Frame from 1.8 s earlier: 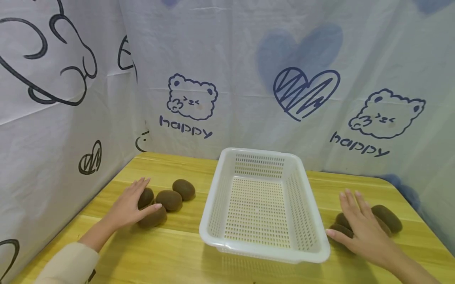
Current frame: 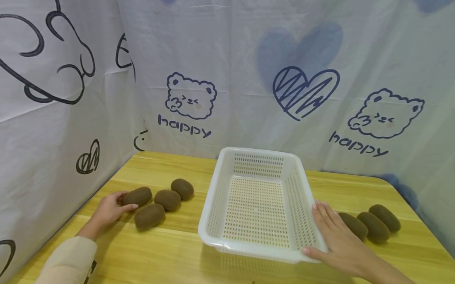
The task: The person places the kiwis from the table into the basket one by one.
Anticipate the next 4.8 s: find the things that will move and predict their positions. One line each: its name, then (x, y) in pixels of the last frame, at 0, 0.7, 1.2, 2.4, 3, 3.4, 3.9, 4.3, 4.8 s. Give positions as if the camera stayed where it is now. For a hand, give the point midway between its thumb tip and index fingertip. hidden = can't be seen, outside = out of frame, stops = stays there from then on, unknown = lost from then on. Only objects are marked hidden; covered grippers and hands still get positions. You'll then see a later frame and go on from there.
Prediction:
brown kiwi: (138, 197) (139, 191) (150, 181) (211, 193) (233, 205) (247, 216) (249, 232) (248, 234) (245, 234)
left hand: (137, 196) (137, 191) (147, 182) (205, 193) (228, 204) (241, 214) (242, 228) (236, 232) (239, 223)

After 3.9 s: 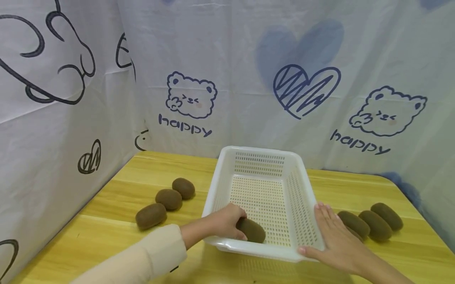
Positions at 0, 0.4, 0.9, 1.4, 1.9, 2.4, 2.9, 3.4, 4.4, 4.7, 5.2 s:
brown kiwi: (250, 231) (249, 234) (246, 234) (249, 222) stops
brown kiwi: (151, 216) (151, 216) (151, 216) (151, 216) (151, 216) (151, 216) (151, 216) (151, 217) (155, 215) (161, 211) (172, 204)
left hand: (244, 227) (238, 231) (240, 222) (231, 201) (204, 198) (174, 203) (159, 204) (155, 208) (157, 211) (162, 208) (172, 200)

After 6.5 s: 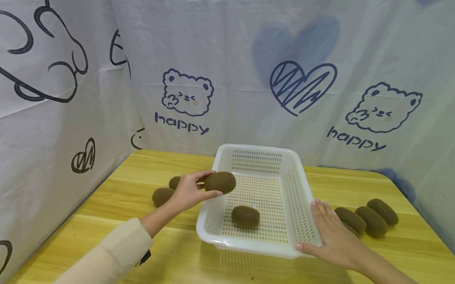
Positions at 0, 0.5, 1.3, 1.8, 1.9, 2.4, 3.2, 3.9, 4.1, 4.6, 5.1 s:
brown kiwi: (220, 182) (234, 184) (240, 200) (236, 202) stops
left hand: (218, 180) (233, 181) (238, 196) (240, 195) (242, 191) (236, 178) (199, 182) (172, 187) (170, 187) (169, 189) (167, 192)

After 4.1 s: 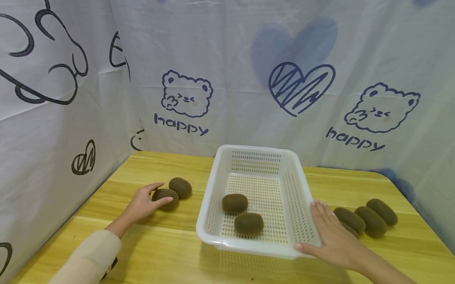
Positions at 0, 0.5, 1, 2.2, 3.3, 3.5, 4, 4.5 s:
brown kiwi: (166, 199) (166, 199) (165, 200) (173, 189) (203, 172) (209, 171) (227, 168) (236, 179)
left hand: (170, 188) (169, 191) (167, 193) (170, 184) (199, 169) (205, 167) (224, 165) (234, 177)

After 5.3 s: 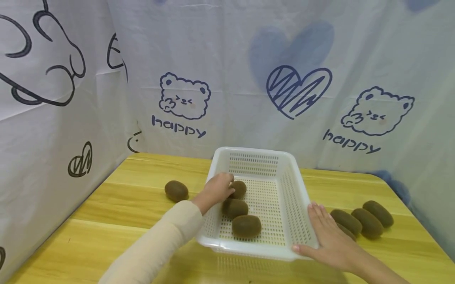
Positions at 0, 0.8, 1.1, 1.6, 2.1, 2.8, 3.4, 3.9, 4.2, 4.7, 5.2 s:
brown kiwi: (176, 191) (176, 191) (176, 191) (176, 191) (176, 191) (178, 192) (177, 190) (177, 190) (177, 191) (179, 187) (185, 180)
left hand: (232, 185) (215, 168) (203, 170) (191, 177) (185, 180) (182, 182) (178, 184) (178, 185) (177, 186) (178, 182) (183, 177)

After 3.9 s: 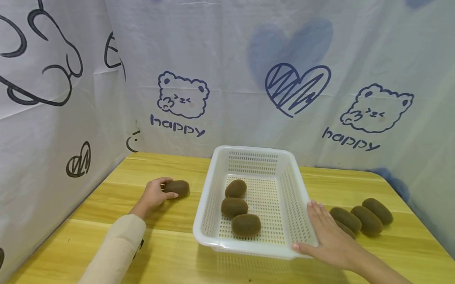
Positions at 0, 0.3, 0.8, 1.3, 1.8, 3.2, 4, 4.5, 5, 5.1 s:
brown kiwi: (176, 189) (176, 189) (178, 186) (184, 179) (194, 175) (233, 228) (232, 233) stops
left hand: (177, 185) (176, 185) (177, 182) (182, 177) (191, 174) (230, 223) (233, 215) (223, 202) (216, 208) (215, 209)

